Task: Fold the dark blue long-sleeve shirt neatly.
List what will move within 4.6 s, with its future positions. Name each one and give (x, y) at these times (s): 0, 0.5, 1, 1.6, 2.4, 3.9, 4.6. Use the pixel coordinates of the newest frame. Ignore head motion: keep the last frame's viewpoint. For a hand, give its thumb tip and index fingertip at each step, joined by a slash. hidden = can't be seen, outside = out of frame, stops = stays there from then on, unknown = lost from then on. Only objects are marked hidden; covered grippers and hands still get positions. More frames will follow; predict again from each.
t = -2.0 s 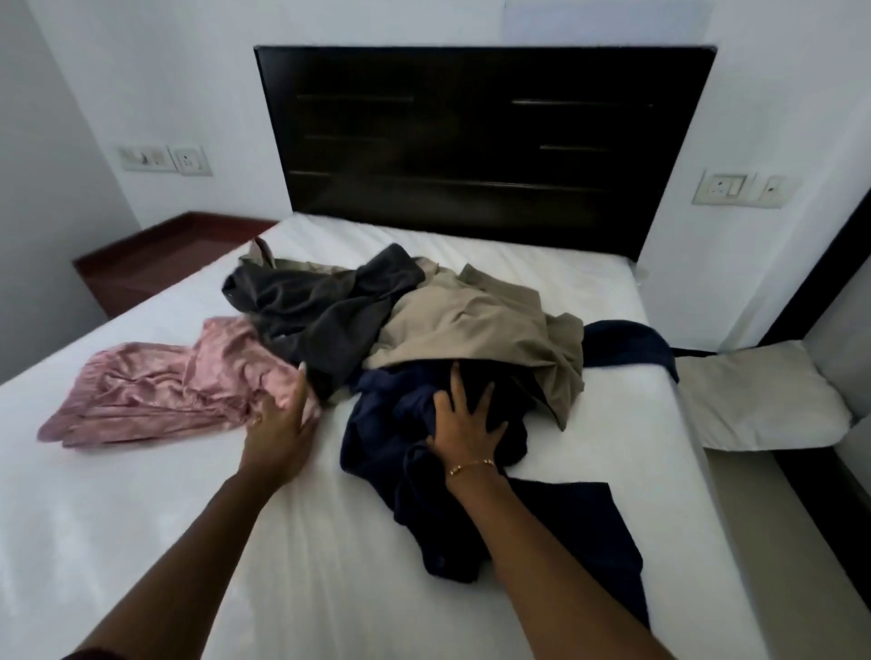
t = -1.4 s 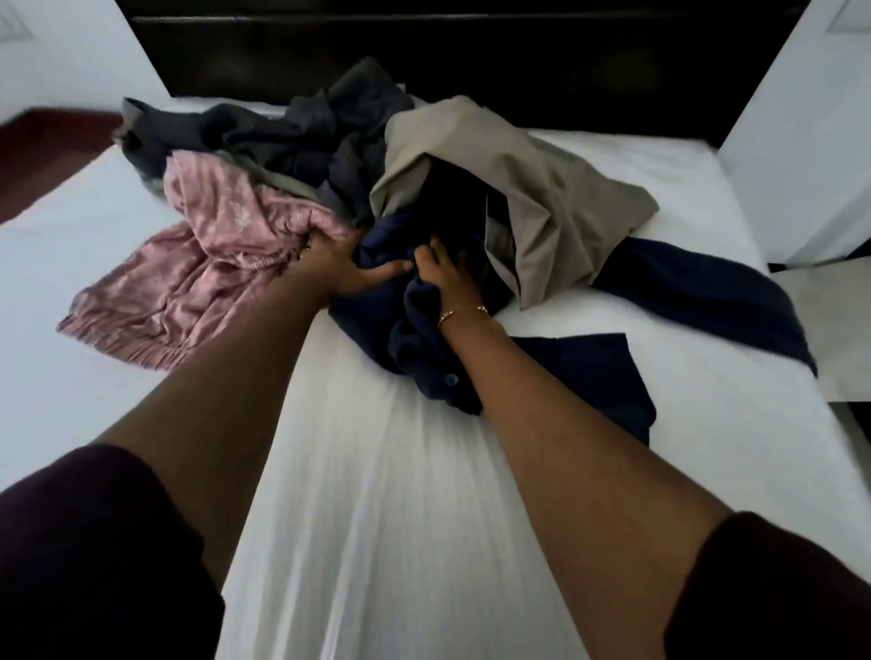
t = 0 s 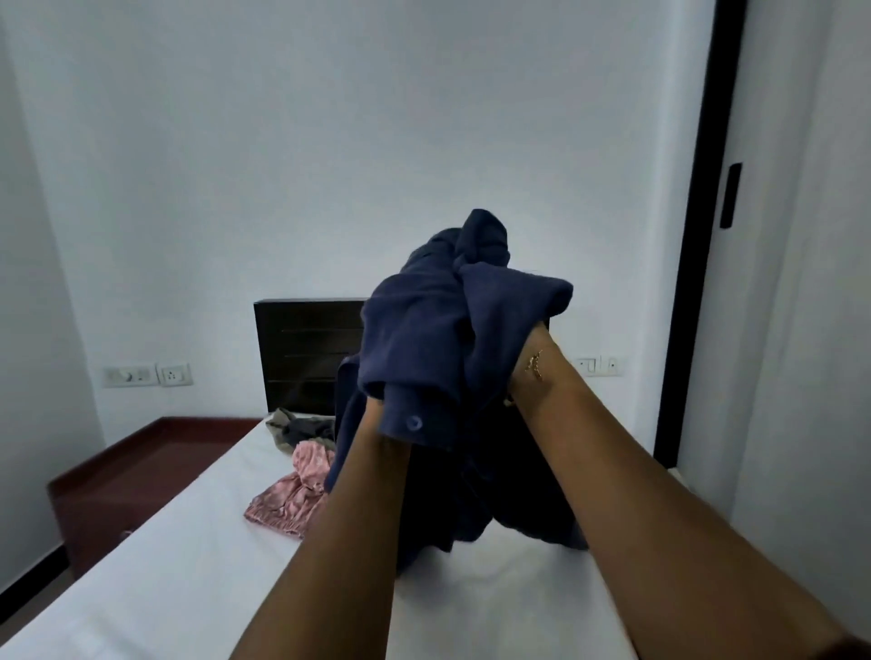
dark blue long-sleeve shirt: hidden hidden (424, 554) (407, 548) (495, 620) (507, 628) (798, 431)

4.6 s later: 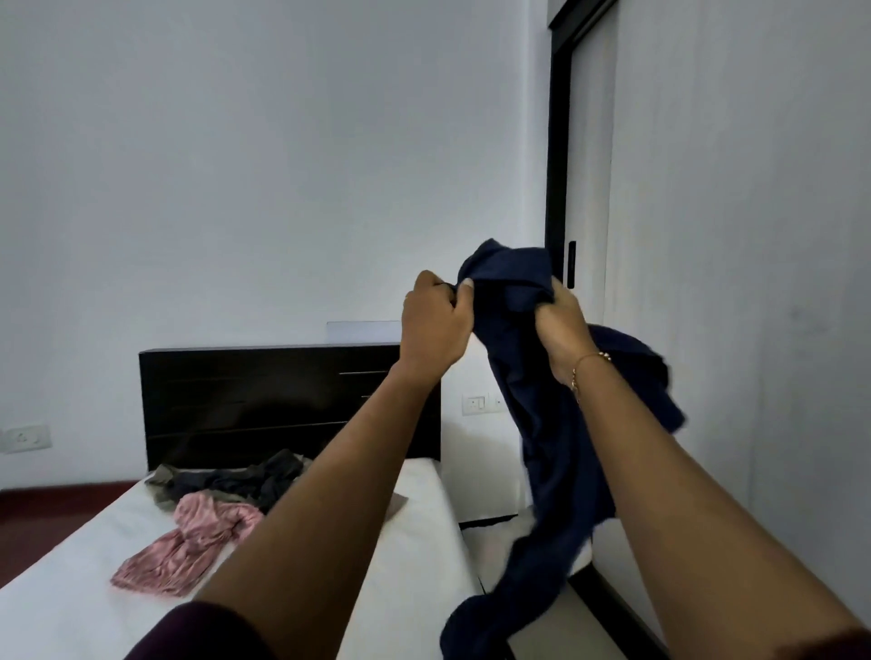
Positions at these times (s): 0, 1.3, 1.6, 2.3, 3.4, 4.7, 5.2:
dark blue long-sleeve shirt: (558, 429) outside outside outside outside outside outside
left hand: (442, 287)/(432, 320) outside outside outside outside outside outside
right hand: (525, 325)/(500, 306) outside outside outside outside outside outside

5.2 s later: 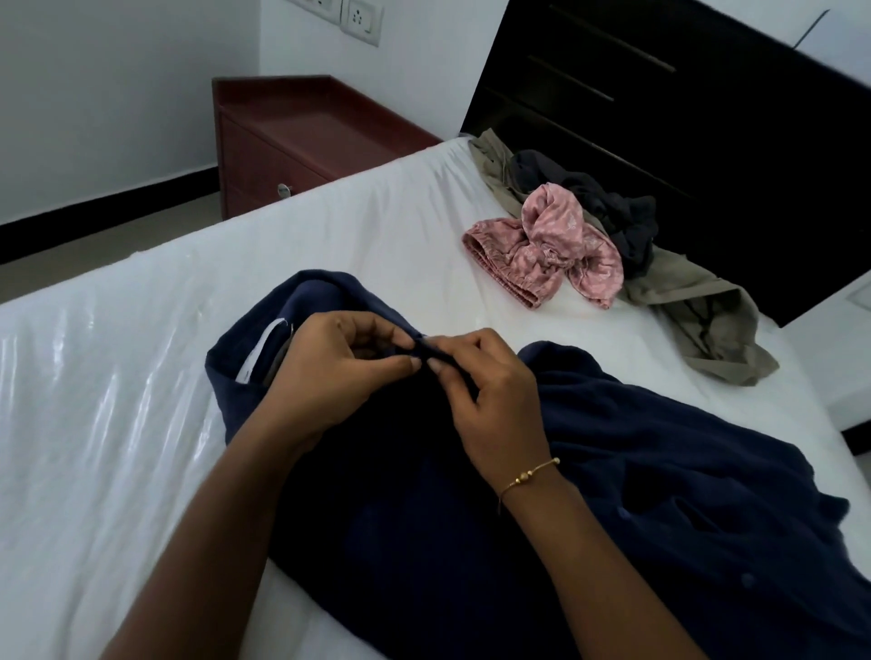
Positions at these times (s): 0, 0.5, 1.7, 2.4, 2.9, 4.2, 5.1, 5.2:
dark blue long-sleeve shirt: (544, 490) (541, 496) (535, 500) stops
left hand: (400, 364)/(395, 351) (395, 360)/(408, 308) (379, 344)/(390, 339) (390, 351)/(373, 345) (387, 345)/(389, 346) (397, 337)/(401, 325) (396, 331)/(403, 323) (392, 327)/(404, 323)
right hand: (422, 355)/(415, 335) (409, 350)/(396, 336) (405, 349)/(399, 347) (399, 359)/(395, 346) (394, 356)/(398, 336) (412, 343)/(405, 337) stops

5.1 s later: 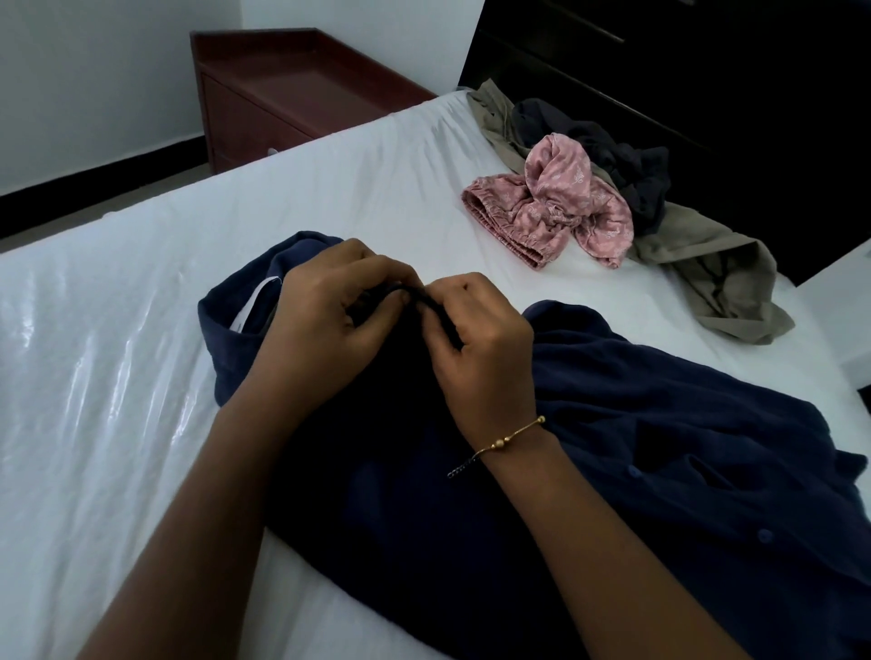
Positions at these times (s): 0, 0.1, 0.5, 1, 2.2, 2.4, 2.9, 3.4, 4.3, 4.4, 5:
dark blue long-sleeve shirt: (538, 463) (540, 461) (529, 464) (525, 458) (511, 453) (513, 454) (509, 456) stops
left hand: (389, 284)/(398, 278) (385, 280)/(398, 278) (338, 273)/(334, 267) (346, 279)/(344, 271) (380, 325)/(380, 318) (389, 308)/(386, 299) (381, 306)/(381, 290) (383, 302)/(386, 287) (386, 294)/(386, 279) (386, 293)/(383, 284) (364, 283)/(385, 279)
right hand: (411, 306)/(407, 305) (412, 306)/(407, 299) (431, 334)/(422, 318) (433, 356)/(394, 337) (400, 319)/(391, 301) (407, 299)/(403, 285) (404, 303)/(409, 283) (406, 288)/(413, 269) (406, 299)/(409, 271) (405, 298)/(410, 274) (408, 308)/(392, 275)

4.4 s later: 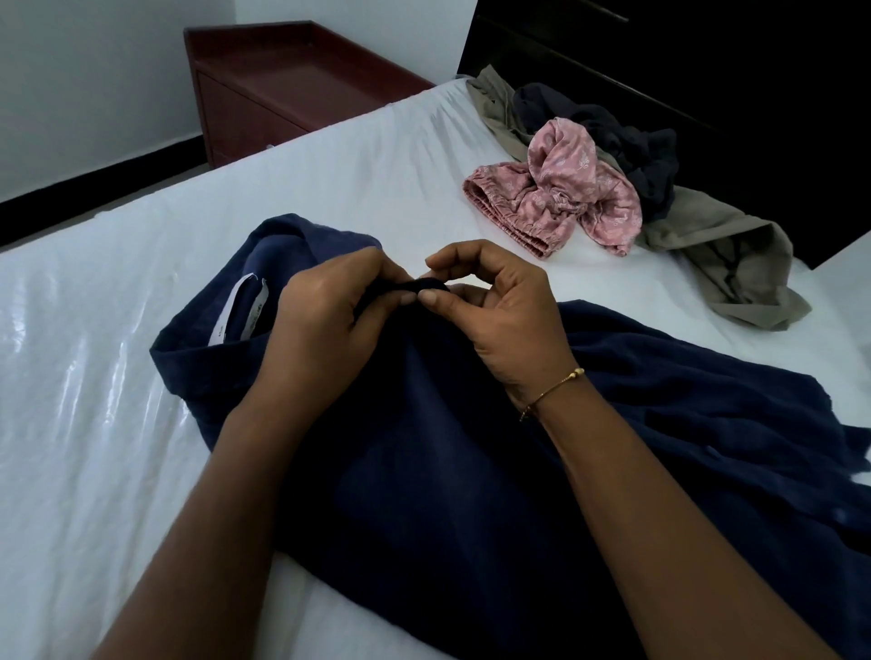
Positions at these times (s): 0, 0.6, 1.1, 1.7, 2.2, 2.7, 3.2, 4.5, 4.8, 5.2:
left hand: (386, 287)/(383, 278) (364, 277)/(385, 273) (364, 296)/(376, 286) (458, 363)/(474, 354) (448, 403)/(446, 379) (457, 342)/(451, 329) (453, 349)/(454, 307) (441, 321)/(459, 311) (434, 310)/(449, 317) (459, 327)/(476, 305)
right hand: (407, 293)/(411, 268) (410, 302)/(394, 269) (482, 322)/(474, 308) (472, 352)/(450, 345) (465, 352)/(461, 333) (473, 331)/(478, 300) (471, 339)/(459, 309) (470, 330)/(469, 295) (461, 333)/(443, 298) (476, 325)/(473, 290)

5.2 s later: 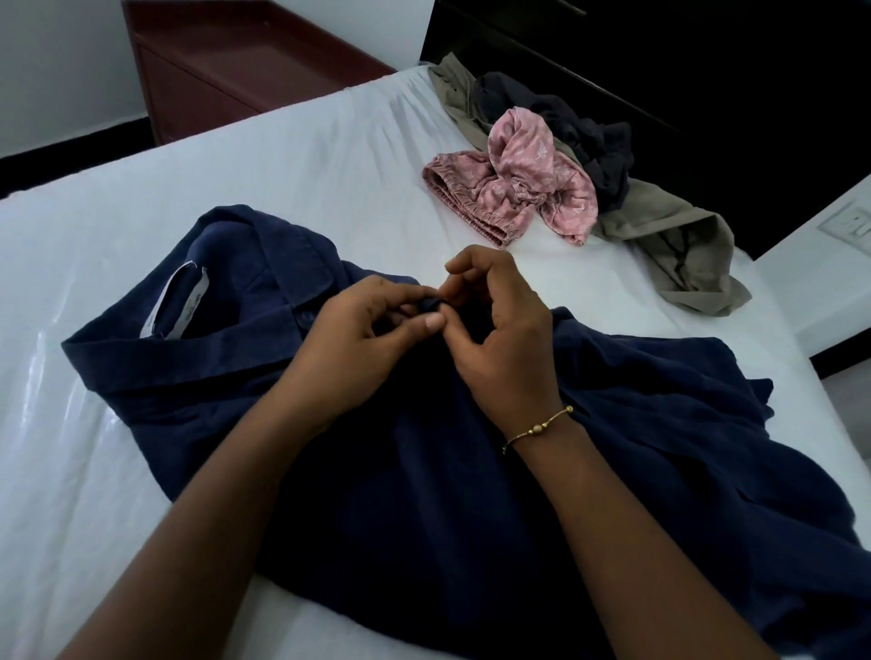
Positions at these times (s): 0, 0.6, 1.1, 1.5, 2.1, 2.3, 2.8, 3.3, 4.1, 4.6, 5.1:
left hand: (413, 314)/(431, 291) (341, 300)/(370, 296) (382, 314)/(388, 322) (356, 312)/(361, 309) (330, 312)/(354, 303) (339, 317)/(357, 313) (433, 359)/(430, 363) (415, 360)/(407, 358) (427, 340)/(427, 338) (416, 331)/(412, 324) (422, 328)/(424, 321)
right hand: (435, 312)/(431, 277) (480, 313)/(463, 305) (496, 296)/(474, 284) (447, 326)/(427, 304) (440, 329)/(436, 335) (422, 349)/(410, 345) (433, 345)/(429, 346) (423, 343)/(421, 342) (434, 325)/(433, 324) (424, 339)/(430, 324) (443, 328)/(438, 319)

